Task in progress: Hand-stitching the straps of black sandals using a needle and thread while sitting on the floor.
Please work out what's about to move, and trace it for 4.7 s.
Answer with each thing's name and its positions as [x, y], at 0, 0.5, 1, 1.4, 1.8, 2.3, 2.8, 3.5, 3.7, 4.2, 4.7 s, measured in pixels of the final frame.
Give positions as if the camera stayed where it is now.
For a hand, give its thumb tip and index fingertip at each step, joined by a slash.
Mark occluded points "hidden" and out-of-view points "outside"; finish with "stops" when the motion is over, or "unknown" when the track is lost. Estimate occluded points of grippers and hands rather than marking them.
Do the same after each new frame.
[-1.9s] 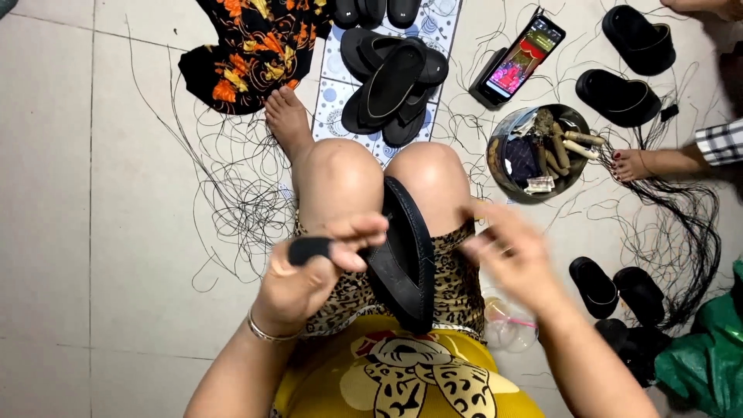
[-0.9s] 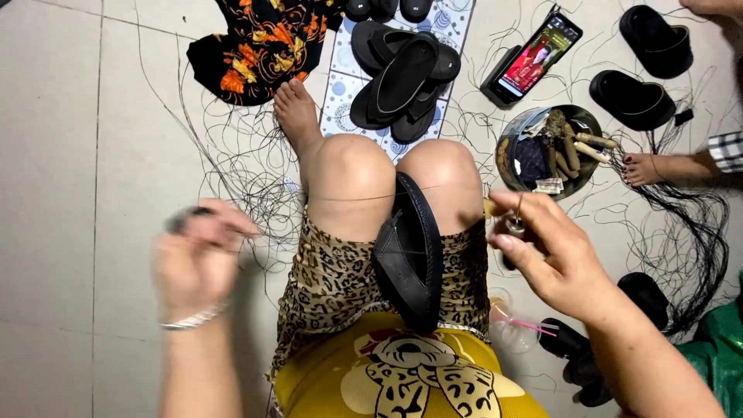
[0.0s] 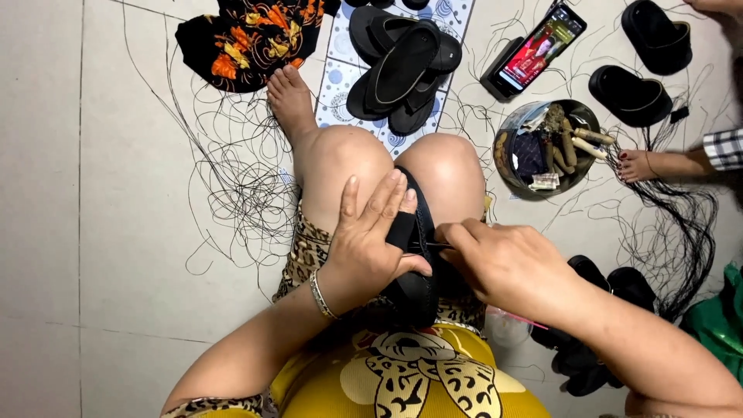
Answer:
black flip-flop sandal: [414, 246] [414, 235] [423, 258] [427, 261] [417, 259] [409, 254] [409, 254] [409, 254] [409, 254] [409, 254] [416, 258]
wooden-handled stitching awl: [441, 245] [431, 248] [462, 256] [490, 263] [499, 275] [486, 289] [483, 273] [478, 252] [470, 252] [450, 251] [476, 254]
black stitching thread: hidden hidden hidden hidden [388, 241] [451, 283] [424, 253] [338, 224] [348, 231] [365, 244] hidden
left hand: [435, 269]/[411, 199] [438, 301]/[425, 298] [421, 263]/[423, 245] [442, 260]/[428, 251] [410, 236]/[411, 216] [402, 235]/[400, 224] [358, 285]/[322, 308] [248, 157]/[280, 186] [411, 214]/[391, 198] [232, 197]/[213, 197] [435, 274]/[408, 230]
right hand: [457, 260]/[449, 235] [452, 256]/[439, 232] [473, 264]/[450, 250] [476, 264]/[469, 269] [470, 281]/[466, 266] [458, 292]/[447, 293] [657, 161]/[659, 162] [487, 213]/[478, 247] [494, 236]/[481, 255] [475, 269]/[446, 243] [489, 287]/[454, 242]

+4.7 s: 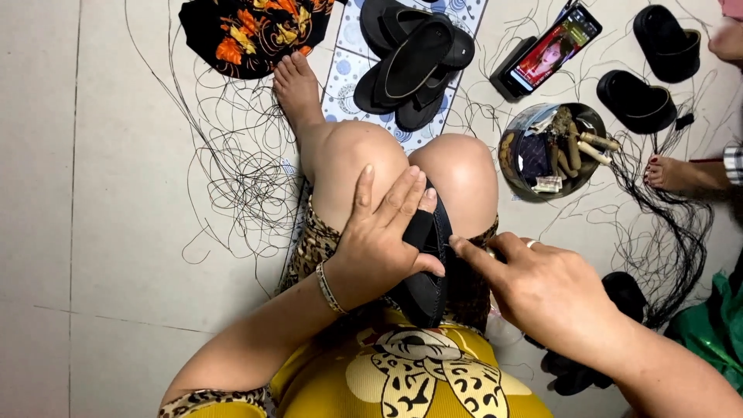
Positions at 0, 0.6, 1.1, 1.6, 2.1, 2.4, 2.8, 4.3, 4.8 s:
black flip-flop sandal: [425, 251] [429, 227] [436, 253] [429, 251] [420, 251] [420, 251] [420, 251] [436, 230] [422, 238]
wooden-handled stitching awl: [485, 251] [448, 239] hidden hidden hidden hidden [466, 261] hidden [531, 254]
black stitching thread: hidden hidden hidden hidden hidden [412, 251] [374, 207] hidden hidden
left hand: [443, 269]/[419, 222] [461, 296]/[422, 301] [442, 254]/[417, 266] [429, 230]/[420, 238] [433, 278]/[424, 274] [366, 279]/[339, 291] [291, 202]/[356, 176] [173, 204]/[193, 214] [329, 203]/[308, 168]
right hand: [496, 285]/[465, 237] [472, 245]/[458, 226] [498, 259]/[479, 244] [487, 263]/[485, 273] [450, 259]/[448, 257] [698, 171]/[706, 162] [468, 272]/[458, 252] [462, 236]/[490, 191] [515, 264]/[521, 216]

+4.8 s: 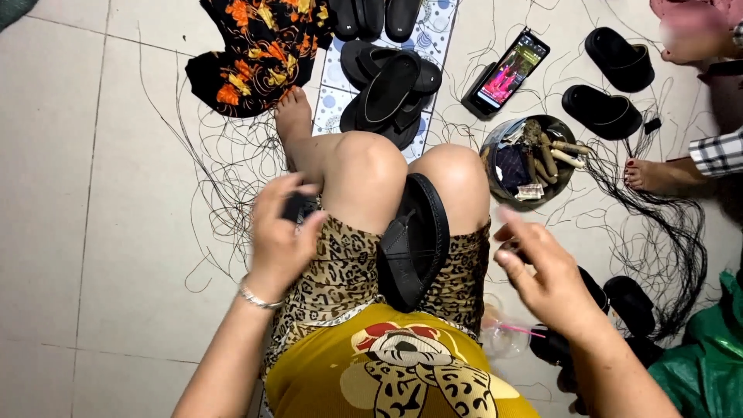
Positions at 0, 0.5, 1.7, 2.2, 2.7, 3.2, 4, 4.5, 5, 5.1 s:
wooden-handled stitching awl: [513, 246] [473, 253] [444, 250] [534, 266] [486, 287] [668, 205] [564, 222] [491, 234] [550, 220] [551, 230]
black stitching thread: hidden [420, 251] hidden hidden [455, 272] [410, 256] [353, 220] [345, 223] [355, 230] [354, 232]
left hand: [326, 214]/[305, 185] [427, 234]/[446, 204] [423, 248]/[418, 256] [422, 256]/[425, 214] [399, 226]/[400, 214] [372, 284]/[333, 299] [206, 133]/[231, 143] [252, 145]/[258, 163] [273, 216]/[284, 220] [181, 204]/[187, 213]
right hand: [500, 257]/[500, 212] [484, 286]/[452, 246] [448, 256]/[449, 242] [518, 276]/[498, 240] [466, 284]/[458, 287] [647, 190]/[659, 175] [455, 296]/[458, 303] [497, 204]/[491, 241] [530, 223]/[536, 180] [545, 232]/[553, 188]

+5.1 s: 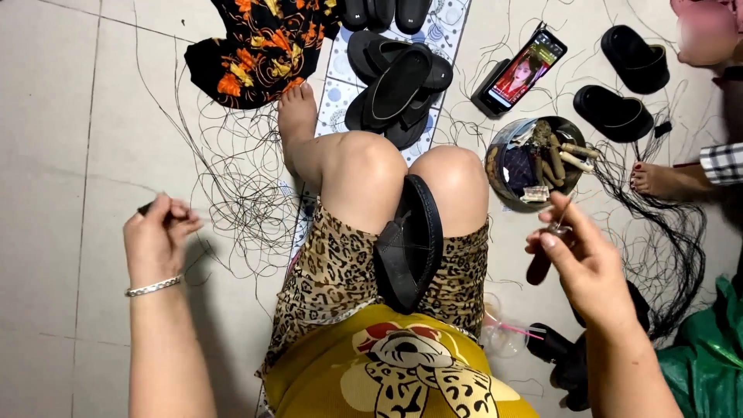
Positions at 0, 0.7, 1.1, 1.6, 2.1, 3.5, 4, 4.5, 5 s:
wooden-handled stitching awl: [549, 239] [459, 256] [473, 255] hidden hidden [472, 251] [440, 249] [502, 263] [493, 274]
black stitching thread: [348, 230] [416, 252] [416, 252] hidden hidden [414, 261] [441, 260] [467, 259] [492, 259]
left hand: [169, 199]/[176, 208] [424, 268]/[408, 197] [431, 271]/[423, 195] [429, 268]/[421, 201] [426, 284]/[429, 274] [418, 257]/[417, 230] [415, 248]/[412, 220] [441, 246]/[415, 262] [419, 239]/[419, 208]
right hand: [543, 241]/[553, 195] [487, 279]/[456, 250] [476, 271]/[451, 249] [449, 254]/[444, 242] [447, 258]/[451, 238] [479, 261]/[454, 254] [453, 256]/[448, 237] [493, 269]/[479, 263] [472, 266]/[466, 268]

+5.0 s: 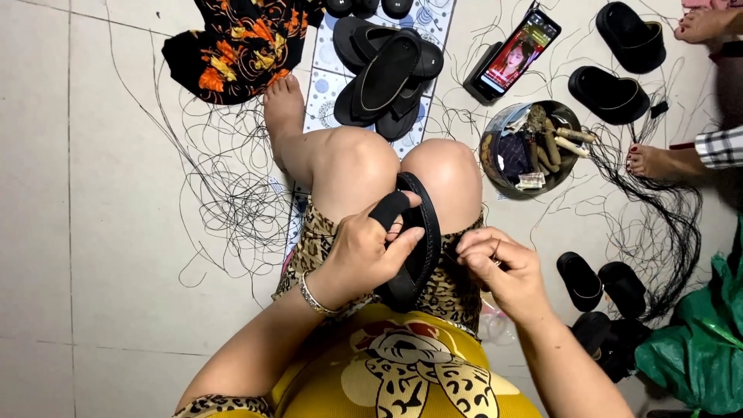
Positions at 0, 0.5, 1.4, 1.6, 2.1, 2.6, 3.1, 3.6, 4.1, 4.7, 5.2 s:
black flip-flop sandal: [413, 242] [406, 239] [406, 239] [406, 239] [406, 239] [406, 239] [414, 238] [417, 225] [421, 236] [411, 235] [411, 235]
wooden-handled stitching awl: [495, 262] [489, 292] [475, 264] [481, 255] [501, 225] [462, 238] [435, 233] [443, 237] [529, 246] hidden hidden
black stitching thread: [493, 247] [452, 270] [360, 210] [347, 215] [354, 223] [381, 224] [325, 200] hidden hidden hidden hidden
left hand: [417, 230]/[416, 198] [398, 224]/[396, 201] [262, 168]/[309, 171] [265, 147]/[285, 176] [290, 211]/[310, 211] [361, 208]/[347, 171] [433, 252]/[413, 208] [419, 252]/[420, 247] [420, 240]/[423, 205] [419, 242]/[419, 225] [367, 239]/[386, 243]
right hand: [472, 255]/[466, 257] [464, 272]/[452, 280] [461, 269]/[452, 264] [474, 240]/[472, 265] [485, 249]/[474, 198] [484, 258]/[449, 232] [448, 242]/[457, 228] [457, 242]/[448, 223] [507, 262]/[497, 235] [439, 259]/[433, 249] [527, 216]/[529, 186]

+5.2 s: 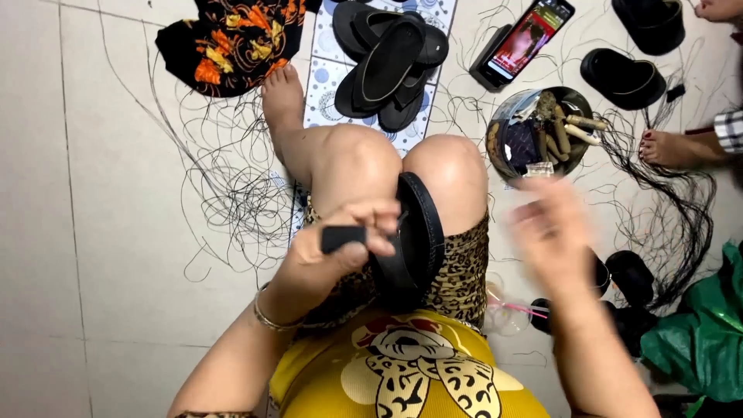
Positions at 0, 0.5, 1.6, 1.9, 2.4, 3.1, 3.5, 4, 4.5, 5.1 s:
wooden-handled stitching awl: hidden [497, 242] [510, 259] [509, 255] [495, 248] [473, 236] [440, 235] [440, 237] [543, 248] [489, 277]
black stitching thread: hidden [350, 223] [338, 225] [339, 212] [339, 229] hidden hidden hidden hidden [402, 220]
left hand: [362, 251]/[382, 254] [273, 151]/[307, 178] [218, 199]/[229, 217] [195, 199]/[208, 218] [246, 200]/[226, 191] [440, 262]/[417, 190] [431, 257]/[421, 208] [413, 241]/[417, 234] [418, 235]/[425, 194] [404, 223]/[400, 200]
right hand: [531, 215]/[534, 184] [498, 220]/[486, 257] [499, 239]/[490, 259] [497, 235]/[486, 253] [491, 251]/[477, 222] [488, 264]/[457, 229] [446, 242]/[446, 225] [449, 242]/[446, 220] [519, 260]/[501, 225] [459, 276]/[441, 266]

